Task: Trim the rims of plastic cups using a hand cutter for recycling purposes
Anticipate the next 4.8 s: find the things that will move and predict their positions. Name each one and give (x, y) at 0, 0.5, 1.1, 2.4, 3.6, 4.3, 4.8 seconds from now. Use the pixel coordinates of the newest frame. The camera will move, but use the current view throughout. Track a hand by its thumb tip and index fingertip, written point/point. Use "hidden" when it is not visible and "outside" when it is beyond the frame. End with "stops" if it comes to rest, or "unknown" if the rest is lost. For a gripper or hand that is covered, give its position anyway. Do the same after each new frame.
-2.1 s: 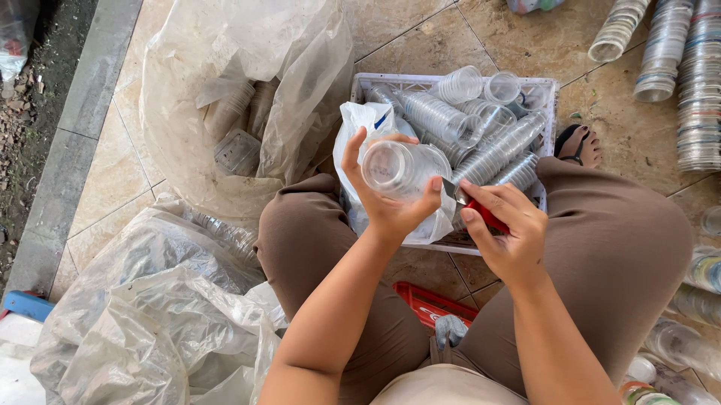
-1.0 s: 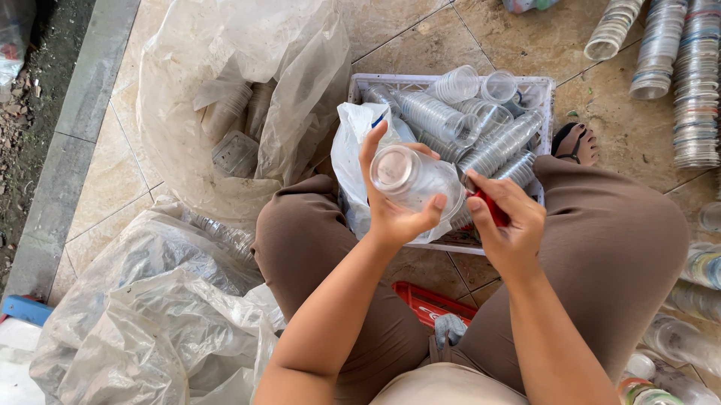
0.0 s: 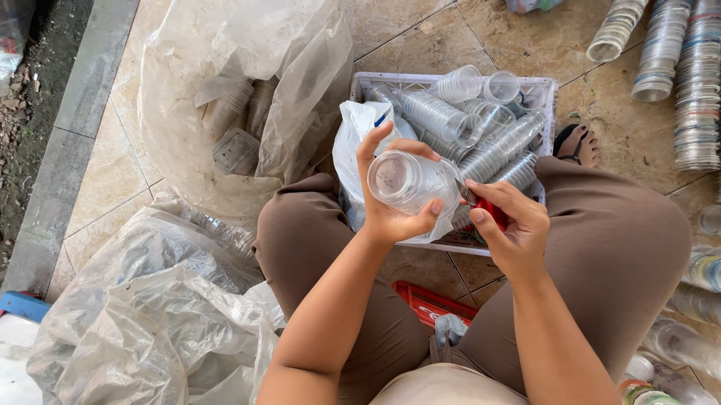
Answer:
red-handled cutter: (487, 208) (485, 208) (480, 211) (477, 208) (489, 217) (486, 225) (517, 213)
clear plastic cup: (413, 183) (408, 180) (401, 182) (409, 182) (429, 197) (429, 195) (424, 179)
left hand: (446, 203)/(385, 127) (434, 199)/(378, 119) (426, 212)/(376, 117) (433, 210)/(382, 116) (443, 227)/(424, 120) (432, 223)/(444, 117) (415, 186)/(458, 121)
right hand: (472, 209)/(468, 189) (471, 207)/(469, 185) (468, 213)/(460, 194) (468, 208)/(458, 190) (471, 205)/(467, 208) (470, 217)/(472, 227) (496, 197)/(495, 210)

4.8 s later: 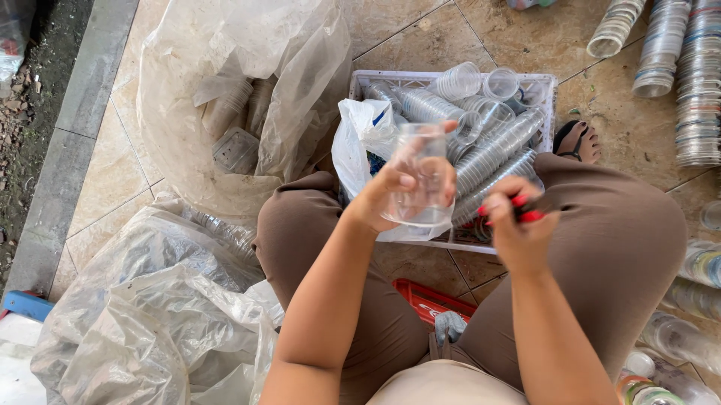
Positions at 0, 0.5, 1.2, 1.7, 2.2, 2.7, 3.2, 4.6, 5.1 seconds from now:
red-handled cutter: (514, 210) (485, 205) (495, 198) (545, 208) (649, 248) (650, 261) outside (517, 131) (545, 144)
clear plastic cup: (420, 177) (401, 146) (358, 130) (466, 160) (577, 187) (605, 254) hidden hidden hidden
clear plastic cup: hidden hidden hidden hidden hidden hidden hidden (466, 177) (463, 148)
left hand: (411, 184)/(454, 118) (400, 144)/(412, 118) (350, 122)/(360, 103) (475, 180)/(433, 108) (526, 208)/(507, 150) (458, 169)/(412, 98) (434, 141)/(427, 140) (443, 178)/(425, 145) (473, 186)/(446, 109)
right hand: (493, 194)/(492, 207) (456, 194)/(461, 179) (482, 167)/(481, 164) (508, 191)/(530, 148) (591, 210)/(634, 196) (608, 257)/(635, 257) outside (495, 171)/(498, 168) (515, 122)/(505, 113)

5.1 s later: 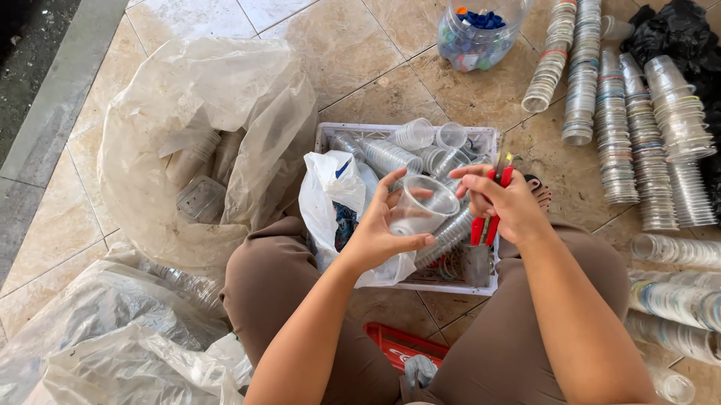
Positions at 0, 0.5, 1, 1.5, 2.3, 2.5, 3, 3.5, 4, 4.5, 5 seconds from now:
red-handled cutter: (493, 200) (484, 199) (484, 198) (477, 199) (461, 208) (460, 210) (478, 207) (497, 204) (500, 207) (457, 211) (466, 211)
clear plastic cup: (422, 206) (426, 214) (425, 215) (422, 204) (410, 226) (402, 223) (396, 226) (392, 230) (396, 235) (388, 223) (393, 226)
left hand: (432, 241)/(405, 170) (439, 238)/(426, 175) (430, 231)/(423, 180) (447, 251)/(422, 175) (419, 205)/(421, 208) (407, 198)/(411, 202) (403, 200)/(407, 201) (403, 205)/(406, 208) (409, 212)/(410, 213) (393, 196)/(396, 199) (398, 202)/(401, 203)
right hand: (467, 180)/(458, 172) (450, 208)/(452, 196) (453, 202)/(455, 194) (445, 202)/(446, 195) (433, 212)/(431, 207) (433, 216)/(431, 211) (446, 191)/(435, 202) (439, 192)/(468, 219) (441, 176)/(449, 195) (433, 215)/(437, 209) (433, 216)/(439, 208)

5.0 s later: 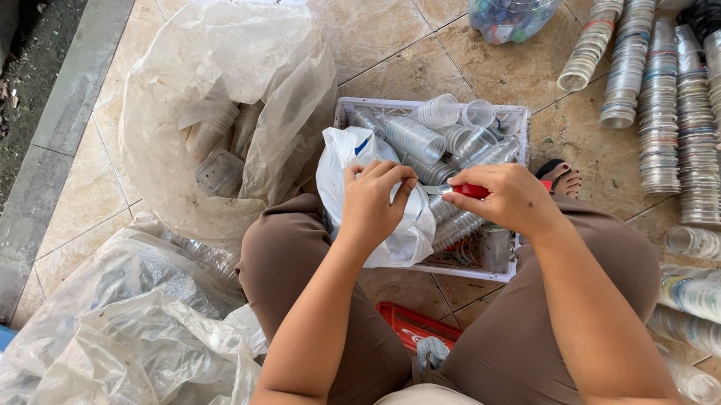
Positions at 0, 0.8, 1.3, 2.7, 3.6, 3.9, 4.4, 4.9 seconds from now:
red-handled cutter: (484, 190) (508, 175) (466, 188) (506, 185) (485, 187) (471, 180) (472, 183) (505, 164)
clear plastic cup: (406, 204) (408, 202) (413, 201) (412, 206) (429, 208) (432, 210) (437, 213) (461, 176)
left hand: (412, 179)/(415, 179) (419, 175)/(420, 181) (425, 175)/(429, 180) (415, 179)/(416, 181) (426, 180)/(427, 183) (430, 185)/(430, 184) (429, 185)/(431, 187) (424, 182)/(427, 184)
right hand: (448, 194)/(455, 186) (500, 137)/(486, 153) (435, 191)/(439, 181) (443, 189)/(439, 168) (452, 182)/(446, 176) (439, 192)/(440, 182) (437, 191)/(441, 187) (471, 149)/(477, 147)

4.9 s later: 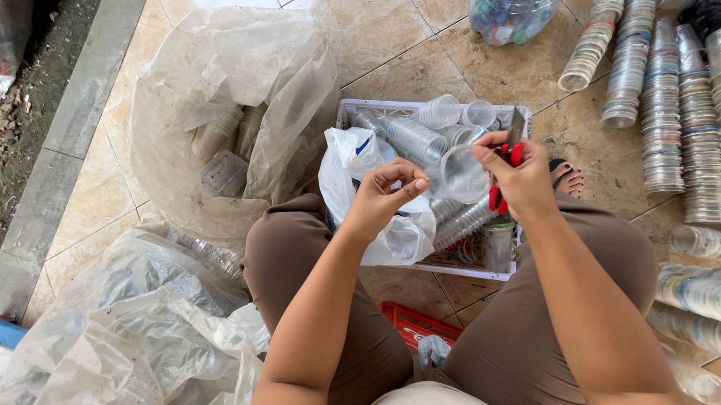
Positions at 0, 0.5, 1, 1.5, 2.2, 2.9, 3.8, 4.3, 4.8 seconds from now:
red-handled cutter: (507, 163) (509, 162) (483, 176) (477, 183) (487, 175) (479, 198) (494, 206) (491, 203) (487, 196)
clear plastic cup: (463, 174) (459, 175) (435, 198) (435, 209) (429, 190) (422, 178) (420, 189) (425, 190) (417, 207)
left hand: (427, 180)/(429, 182) (361, 211)/(365, 207) (409, 216)/(419, 156) (443, 242)/(443, 181) (437, 215)/(422, 168) (424, 203)/(432, 155) (411, 215)/(433, 174) (406, 209)/(426, 167) (404, 218)/(419, 183)
right hand: (473, 148)/(479, 146) (478, 151)/(482, 145) (449, 174)/(454, 165) (450, 183)/(451, 179) (478, 150)/(481, 149) (469, 158)/(459, 175) (476, 185)/(457, 183) (475, 179)/(465, 189) (466, 186)/(459, 188)

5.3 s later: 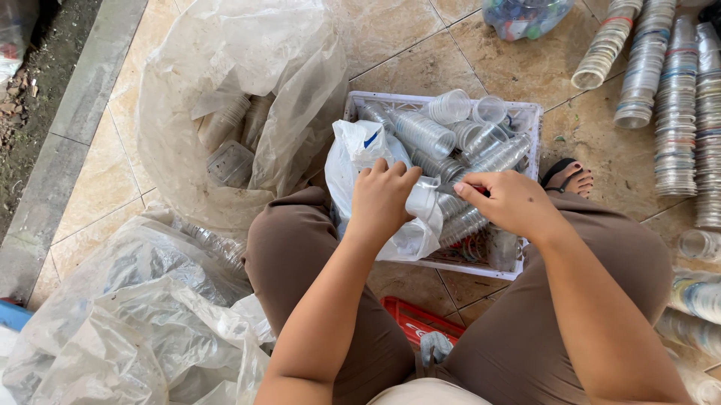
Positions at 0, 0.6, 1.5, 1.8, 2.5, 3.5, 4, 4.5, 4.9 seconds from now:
red-handled cutter: (487, 194) (498, 191) (494, 175) (477, 176) (464, 231) (465, 230) (473, 221) stops
clear plastic cup: (419, 197) (441, 189) (442, 167) (426, 185) (392, 165) (396, 163) (394, 159) (397, 160) (400, 165)
left hand: (402, 214)/(415, 174) (452, 215)/(427, 174) (417, 150)/(418, 156) (406, 151)/(430, 160) (392, 152)/(377, 130) (393, 152)/(378, 132) (395, 147)/(373, 127) (398, 148)/(375, 128) (404, 155)/(381, 137)
right hand: (463, 186)/(463, 192) (477, 153)/(470, 163) (467, 157)/(473, 149) (441, 181)/(452, 176) (446, 186)/(441, 193) (444, 179)/(438, 189) (456, 169)/(449, 180) (450, 171)/(445, 182) (449, 173)/(444, 184)

